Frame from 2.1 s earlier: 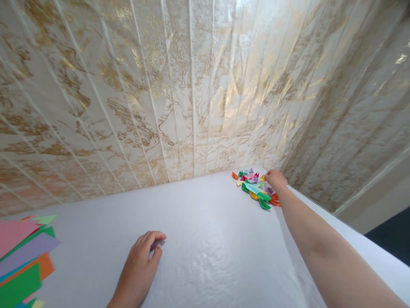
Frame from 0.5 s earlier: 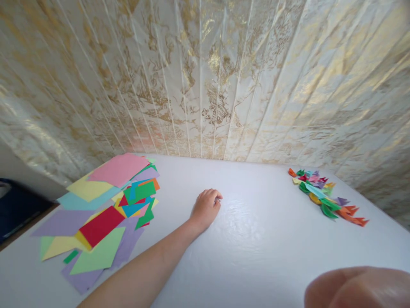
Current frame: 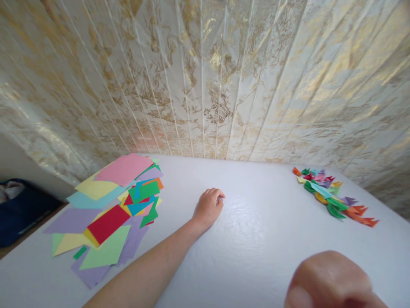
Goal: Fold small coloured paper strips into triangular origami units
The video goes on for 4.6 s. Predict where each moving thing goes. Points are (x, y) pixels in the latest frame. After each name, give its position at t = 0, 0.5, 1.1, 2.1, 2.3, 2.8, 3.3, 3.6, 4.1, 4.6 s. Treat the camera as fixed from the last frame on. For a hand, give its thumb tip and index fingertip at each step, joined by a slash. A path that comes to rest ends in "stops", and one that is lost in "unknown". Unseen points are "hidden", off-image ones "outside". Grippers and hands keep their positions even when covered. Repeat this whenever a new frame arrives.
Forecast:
green paper rectangle: (149, 189) (149, 189) (149, 189) (185, 185) (193, 184) (223, 189) (225, 191) (228, 192) stops
left hand: (218, 201)/(225, 200) (217, 200)/(223, 199) (188, 186)/(189, 181) (150, 185)/(156, 185) (190, 180)/(189, 192) (224, 183)/(227, 187) (227, 187)/(230, 192) (229, 191)/(232, 194) (233, 193)/(233, 195) (232, 195)/(233, 197)

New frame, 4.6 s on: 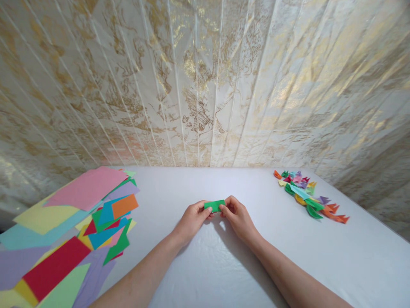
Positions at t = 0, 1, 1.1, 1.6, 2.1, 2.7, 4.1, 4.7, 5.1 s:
left hand: (216, 209)/(217, 210) (214, 207)/(217, 210) (214, 207)/(217, 211) (213, 206)/(216, 211) (215, 211)/(212, 214) (215, 211)/(211, 215) (216, 211)/(211, 215) (215, 213)/(211, 214) (212, 210)/(209, 212)
right hand: (220, 205)/(224, 210) (220, 205)/(224, 210) (220, 205)/(224, 210) (220, 205)/(223, 212) (220, 205)/(223, 211) (221, 205)/(224, 212) (226, 211)/(223, 192) (218, 209)/(222, 216) (220, 207)/(224, 214)

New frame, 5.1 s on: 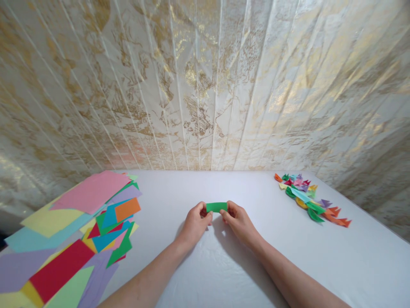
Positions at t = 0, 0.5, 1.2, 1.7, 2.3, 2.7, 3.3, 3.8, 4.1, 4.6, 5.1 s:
left hand: (213, 213)/(210, 215) (214, 206)/(211, 208) (214, 208)/(209, 214) (215, 210)/(216, 218) (218, 211)/(217, 219) (217, 211)/(217, 220) (217, 211)/(217, 220) (219, 216)/(213, 222) stops
right hand: (221, 211)/(225, 217) (223, 206)/(227, 214) (220, 219)/(212, 217) (219, 210)/(223, 216) (219, 210)/(223, 216) (219, 210)/(223, 217) (219, 209)/(223, 216) (219, 210)/(223, 216) (222, 207)/(226, 214) (220, 211)/(223, 216) (221, 219)/(226, 221)

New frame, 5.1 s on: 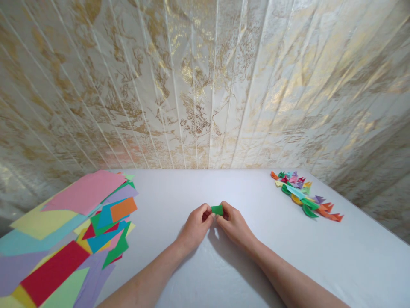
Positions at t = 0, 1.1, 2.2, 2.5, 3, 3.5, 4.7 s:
right hand: (219, 217)/(223, 218) (217, 214)/(218, 218) (220, 213)/(223, 216) (219, 215)/(222, 219) (221, 213)/(220, 215) (218, 212)/(221, 216) (221, 206)/(216, 205)

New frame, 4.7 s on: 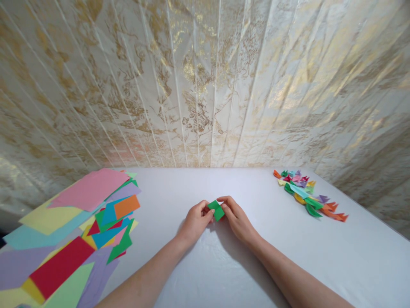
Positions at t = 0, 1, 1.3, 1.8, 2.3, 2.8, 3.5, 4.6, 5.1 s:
right hand: (222, 204)/(217, 203) (225, 208)/(221, 203) (221, 210)/(219, 210) (220, 208)/(221, 206) (221, 208)/(219, 201) (221, 213)/(217, 210) (220, 205)/(221, 210) stops

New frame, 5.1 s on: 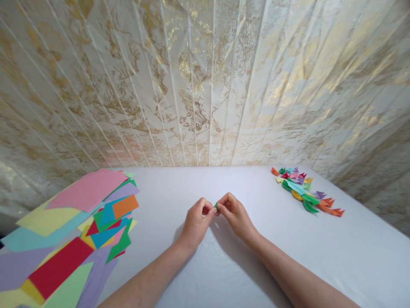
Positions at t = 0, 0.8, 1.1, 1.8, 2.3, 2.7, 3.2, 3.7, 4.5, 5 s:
left hand: (214, 209)/(213, 213) (212, 206)/(211, 206) (214, 208)/(212, 215) (213, 206)/(211, 212) (211, 204)/(210, 210) (215, 209)/(213, 212) (213, 206)/(213, 209) (212, 206)/(210, 210) (211, 206)/(212, 204) (214, 209)/(214, 199)

